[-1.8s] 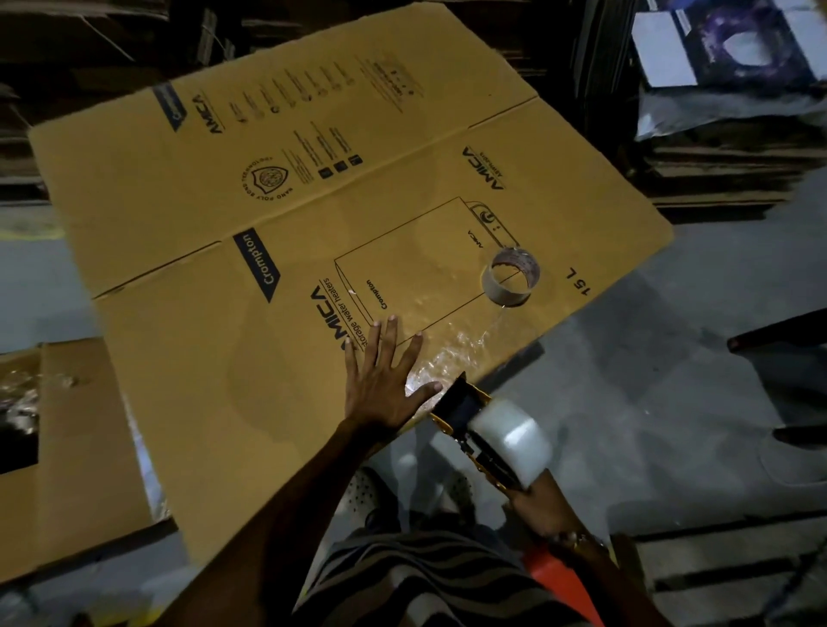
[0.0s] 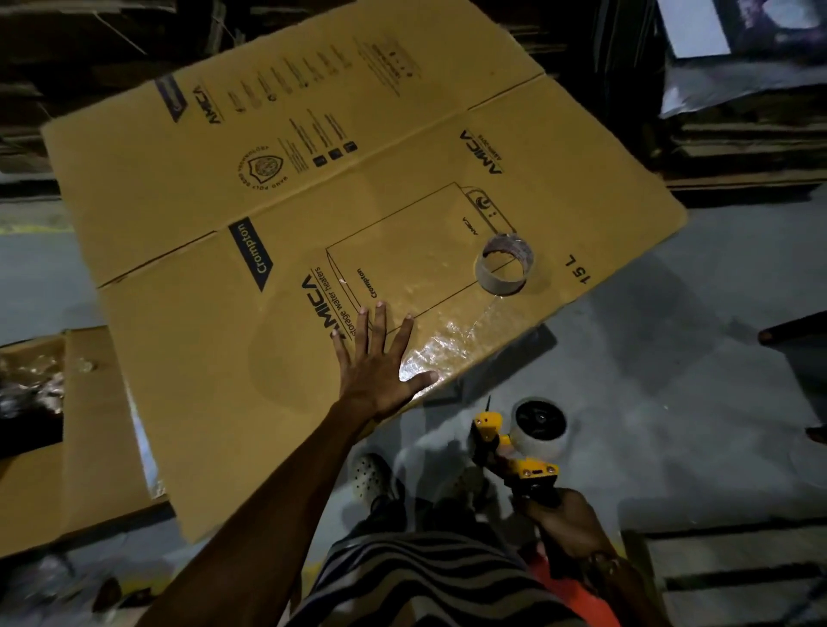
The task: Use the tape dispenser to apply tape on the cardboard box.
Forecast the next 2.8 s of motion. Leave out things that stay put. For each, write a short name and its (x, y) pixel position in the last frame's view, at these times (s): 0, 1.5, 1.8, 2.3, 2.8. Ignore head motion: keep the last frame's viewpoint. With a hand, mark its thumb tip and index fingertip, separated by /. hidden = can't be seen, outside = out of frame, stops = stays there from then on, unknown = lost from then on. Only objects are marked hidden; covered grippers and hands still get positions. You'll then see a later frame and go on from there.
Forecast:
yellow and black tape dispenser: (523, 455) (385, 271) (387, 227) (371, 193) (368, 185)
left hand: (437, 370)/(407, 312) (348, 246)/(347, 259) (348, 219)/(350, 231) (344, 196)/(348, 217) (342, 187)/(344, 212)
right hand: (518, 504)/(531, 527) (433, 297)/(438, 278) (439, 243)/(431, 223) (419, 190)/(406, 176) (414, 179)/(399, 164)

